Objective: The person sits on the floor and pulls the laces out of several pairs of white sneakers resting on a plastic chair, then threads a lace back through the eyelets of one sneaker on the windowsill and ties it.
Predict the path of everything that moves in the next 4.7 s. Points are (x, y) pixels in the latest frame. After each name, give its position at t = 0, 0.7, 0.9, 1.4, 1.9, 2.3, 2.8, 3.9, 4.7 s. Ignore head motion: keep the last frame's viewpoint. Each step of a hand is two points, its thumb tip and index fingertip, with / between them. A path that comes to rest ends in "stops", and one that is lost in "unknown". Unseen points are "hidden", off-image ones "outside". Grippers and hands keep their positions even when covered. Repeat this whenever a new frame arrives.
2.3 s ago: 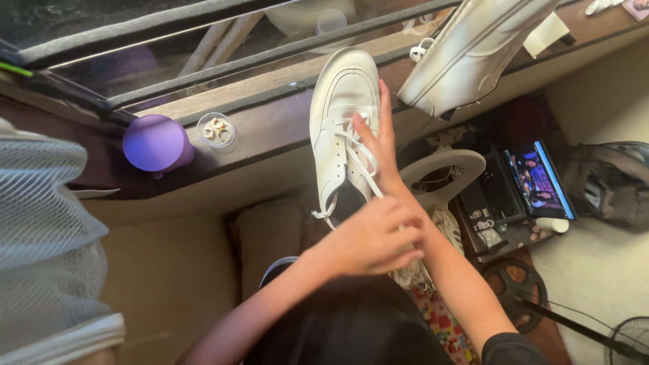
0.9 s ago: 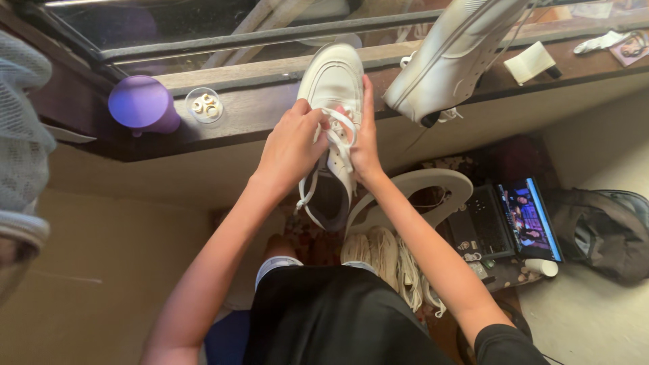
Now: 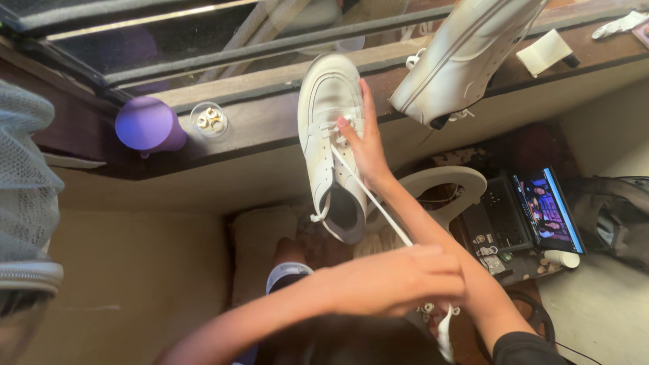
white shoelace: (367, 191) (337, 140) (339, 139) (332, 143) (328, 142) (328, 141) (324, 143) (334, 141) (347, 141)
left hand: (433, 306)/(445, 299) (324, 145)/(321, 138) (324, 143)/(317, 137) (315, 138)/(308, 130) (302, 154)/(316, 138) (311, 145)/(306, 138) (299, 141)/(301, 131) (332, 103)/(300, 105) (340, 136)/(304, 113)
right hand: (340, 119)/(361, 81) (345, 122)/(364, 83) (357, 122)/(363, 82) (355, 121)/(363, 81) (355, 120)/(363, 80) (355, 118)/(362, 80) (355, 126)/(357, 124) (364, 163)/(369, 159) (348, 155)/(366, 140)

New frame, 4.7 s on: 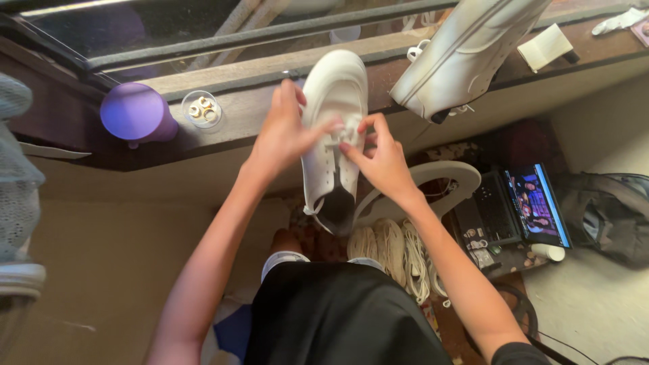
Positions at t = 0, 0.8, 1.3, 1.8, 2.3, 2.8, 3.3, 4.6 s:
white sneaker: (335, 142) (332, 140) (333, 140) (331, 135) (335, 146) (334, 148) (335, 145) (318, 136)
white shoelace: (344, 133) (329, 143) (329, 180) (321, 188) (342, 168) (344, 166) (366, 189) (350, 152)
left hand: (337, 128)/(300, 103) (306, 145)/(297, 120) (314, 148)/(310, 133) (314, 145)/(306, 128) (315, 150)/(313, 130) (314, 152)/(321, 134) (311, 153)/(318, 136) (284, 138)/(292, 119)
right hand: (345, 147)/(363, 132) (353, 158)/(356, 154) (331, 164)/(324, 167) (320, 158)/(332, 158) (355, 165)/(358, 150) (371, 161)/(363, 146) (454, 228)/(436, 232) (499, 237)/(498, 234)

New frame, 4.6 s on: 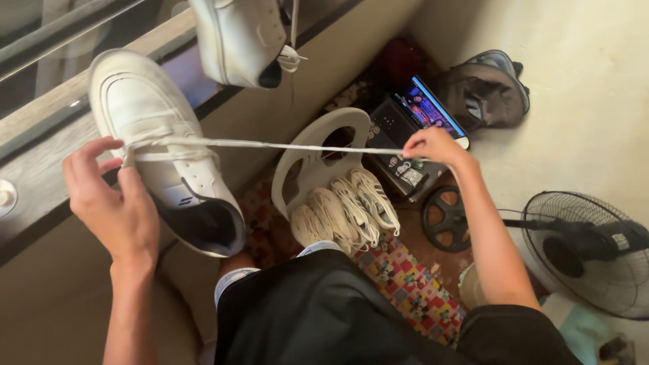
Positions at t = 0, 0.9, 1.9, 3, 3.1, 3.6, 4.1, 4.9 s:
white sneaker: (164, 152) (184, 149) (185, 151) (190, 150) (190, 149) stops
white shoelace: (243, 144) (205, 131) (210, 136) (211, 131) (212, 131) (205, 131) (202, 124) (219, 129)
left hand: (123, 173)/(117, 149) (170, 154)/(173, 153) (172, 161)/(181, 150) (175, 157)/(190, 141) (176, 158)/(192, 145) (192, 148)/(187, 133) (195, 148)/(191, 131) (194, 151)/(198, 144)
right hand: (408, 156)/(406, 153) (230, 34)/(224, 56) (234, 136)/(235, 124) (213, 140)/(217, 131) (214, 132)/(216, 124) (215, 134)/(209, 120) (203, 126)/(200, 122) (206, 148)/(213, 101)

